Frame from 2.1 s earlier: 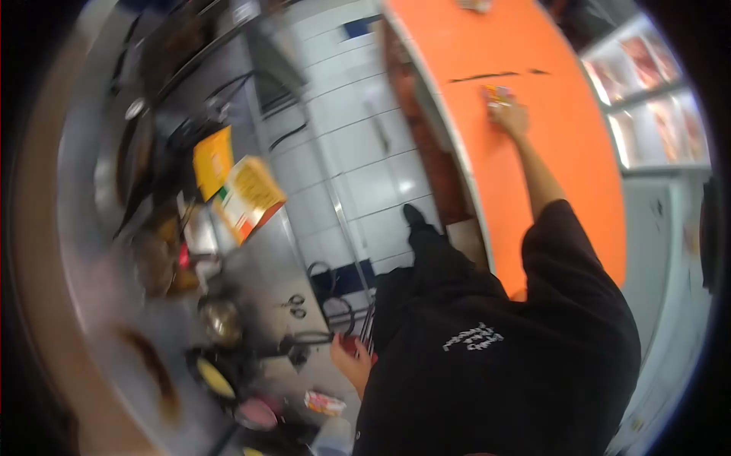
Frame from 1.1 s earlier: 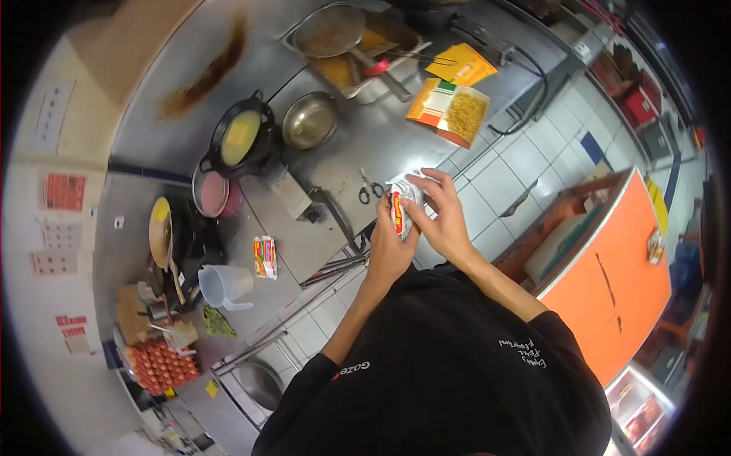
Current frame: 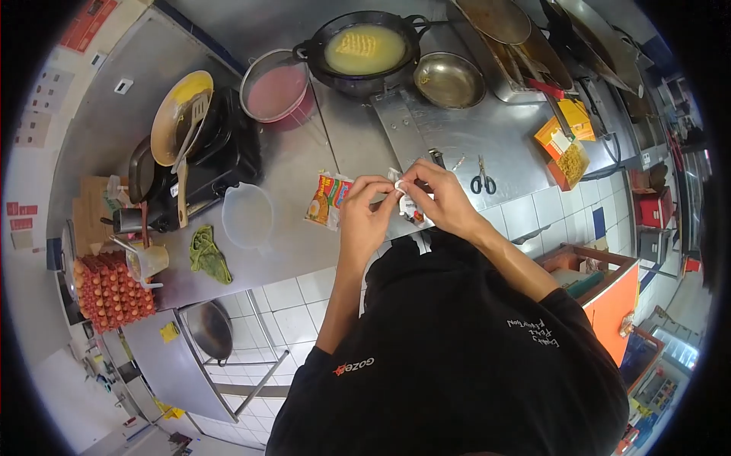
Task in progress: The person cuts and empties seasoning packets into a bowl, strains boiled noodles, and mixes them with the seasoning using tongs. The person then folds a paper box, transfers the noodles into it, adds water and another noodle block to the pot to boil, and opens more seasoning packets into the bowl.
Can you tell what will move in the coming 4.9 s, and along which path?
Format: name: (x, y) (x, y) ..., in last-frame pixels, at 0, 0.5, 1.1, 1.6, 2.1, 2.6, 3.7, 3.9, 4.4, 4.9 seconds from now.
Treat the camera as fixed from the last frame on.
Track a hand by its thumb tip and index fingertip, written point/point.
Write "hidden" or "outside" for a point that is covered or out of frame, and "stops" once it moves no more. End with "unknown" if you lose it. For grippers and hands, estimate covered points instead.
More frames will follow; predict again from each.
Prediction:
instant noodle packet: (408, 201) (393, 183) (402, 172) (397, 174) (422, 171) (417, 174) (420, 173) (423, 178) (408, 159) (381, 99)
dry noodle block: hidden hidden hidden hidden hidden hidden (419, 183) (421, 186) (405, 167) (386, 91)
left hand: (397, 192)/(395, 185) (379, 186)/(378, 183) (392, 173)/(387, 171) (383, 187)/(379, 180) (408, 180)/(400, 170) (419, 166)/(412, 174) (415, 191)/(402, 182) (430, 197)/(408, 176) (419, 182)/(390, 133) (398, 122)/(356, 83)
right hand: (407, 185)/(407, 183) (409, 173)/(406, 168) (403, 173)/(408, 167) (418, 170)/(418, 157) (439, 173)/(440, 163) (426, 181)/(434, 172) (433, 157)/(432, 153) (433, 156)/(433, 151) (417, 167)/(424, 154) (391, 95)/(403, 87)

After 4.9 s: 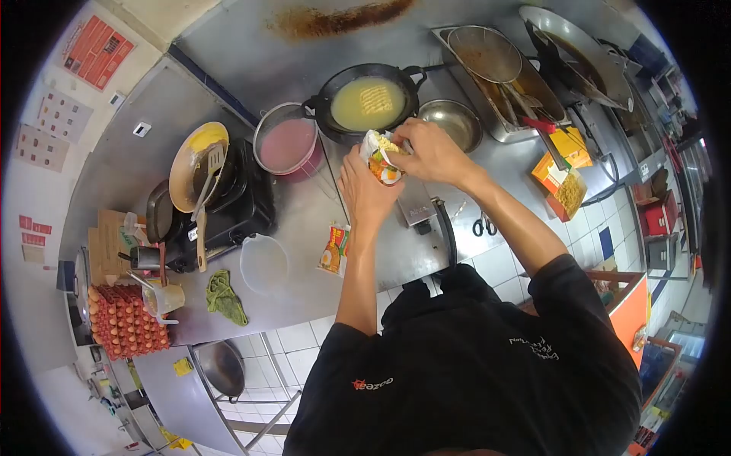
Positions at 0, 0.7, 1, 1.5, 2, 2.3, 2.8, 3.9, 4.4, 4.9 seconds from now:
instant noodle packet: (383, 160) (384, 182) (389, 190) (383, 192) (354, 188) (377, 260) (383, 254) (383, 241) stops
dry noodle block: (387, 149) (384, 177) (391, 184) (384, 158) (362, 94) (344, 109) (355, 118) stops
silver seasoning powder sachet: hidden hidden hidden hidden hidden hidden hidden (483, 175) (544, 182) (529, 181)
oil and sauce sachet strip: hidden hidden hidden hidden hidden hidden hidden (484, 189) (521, 181) hidden
round steel bowl: (450, 125) (450, 125) (450, 125) (450, 125) (450, 125) (450, 125) (450, 125) (450, 125) (449, 128) (485, 168)
left hand: (400, 179)/(360, 145) (372, 185)/(371, 197) (387, 200)/(354, 186) (403, 204)/(353, 176) (369, 193)/(329, 177) (392, 258)/(355, 242) (400, 257)/(367, 240) (407, 244)/(374, 228) (456, 150)/(450, 157) (484, 197)/(480, 204)
right hand: (391, 158)/(402, 148) (387, 187)/(397, 173) (393, 195)/(397, 177) (385, 167)/(401, 156) (363, 89)/(372, 78) (336, 107)/(332, 99) (386, 252)/(383, 249) (492, 181)/(488, 183) (546, 186)/(545, 188) (538, 182)/(531, 183)

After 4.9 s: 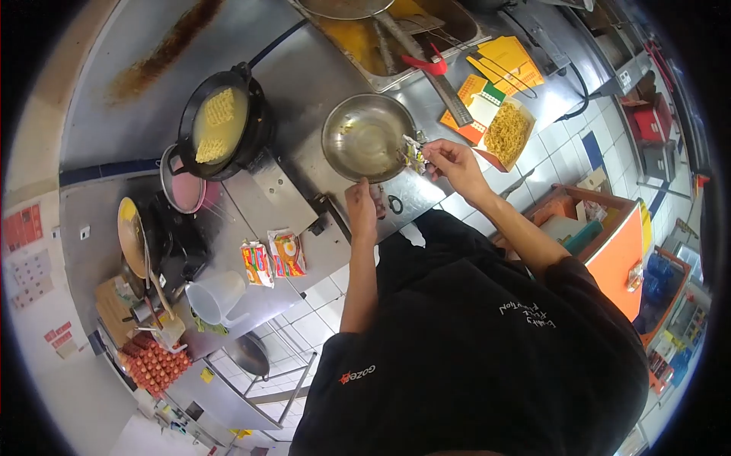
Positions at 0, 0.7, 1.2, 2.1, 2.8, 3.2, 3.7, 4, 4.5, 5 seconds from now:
instant noodle packet: (287, 252) (287, 252) (287, 252) (287, 252) (287, 252) (287, 252) (287, 252) (287, 252) (291, 246) (294, 265)
silver seasoning powder sachet: (415, 154) (376, 163) (378, 145) (378, 139) (377, 140) (371, 136) (364, 135) (374, 136) (356, 167) (278, 269)
left hand: (367, 181)/(370, 187) (370, 141)/(372, 149) (360, 132)/(356, 135) (361, 130)/(351, 137) (365, 140)/(366, 121) (362, 135)/(359, 125) (353, 142)/(354, 131) (307, 230)/(281, 222) (298, 260)/(260, 255) (301, 276)/(263, 273)
right hand: (427, 153)/(420, 155) (378, 151)/(376, 149) (391, 141)/(396, 142) (384, 135)/(393, 142) (385, 139)/(385, 136) (379, 137)/(377, 134) (373, 134)/(371, 130) (377, 138)/(378, 133) (352, 165)/(354, 159) (282, 269)/(282, 261)

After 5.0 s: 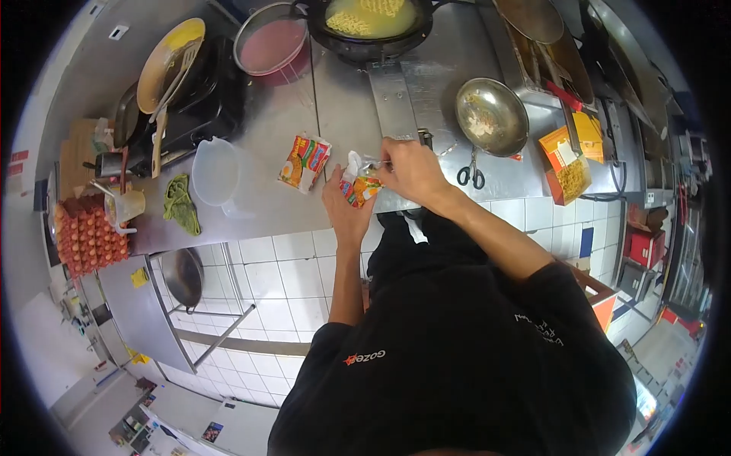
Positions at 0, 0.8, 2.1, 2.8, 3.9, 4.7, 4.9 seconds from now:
instant noodle packet: (361, 181) (360, 166) stops
oil and sauce sachet strip: (516, 156) (531, 148) (494, 159) (509, 136) (535, 130) (527, 121) (528, 119)
black-handled scissors: (472, 172) (472, 172) (485, 187) (499, 196) (521, 156) (511, 136) (510, 133)
left hand: (376, 193)/(337, 166) (398, 182)/(364, 149) (466, 161)/(459, 151) (489, 144)/(471, 125) (516, 140)/(503, 122) (509, 132)/(499, 114) (509, 131)/(497, 112)
right hand: (383, 167)/(388, 160) (519, 148)/(527, 150) (500, 193)/(500, 182) (513, 209)/(504, 201) (535, 159)/(529, 160) (520, 131)/(517, 139) (518, 127)/(515, 135)

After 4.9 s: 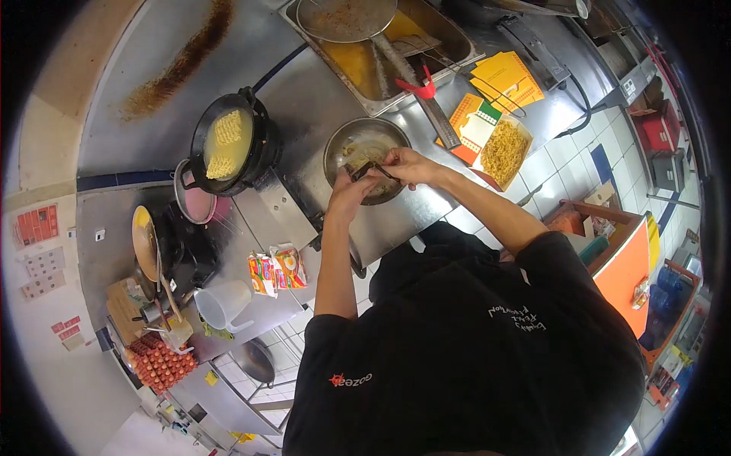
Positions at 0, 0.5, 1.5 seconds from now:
left hand: (375, 175)/(361, 159) (369, 176)/(359, 159) (351, 171)/(345, 165)
right hand: (372, 173)/(388, 171) (377, 170)/(387, 155) (387, 173)/(390, 152)

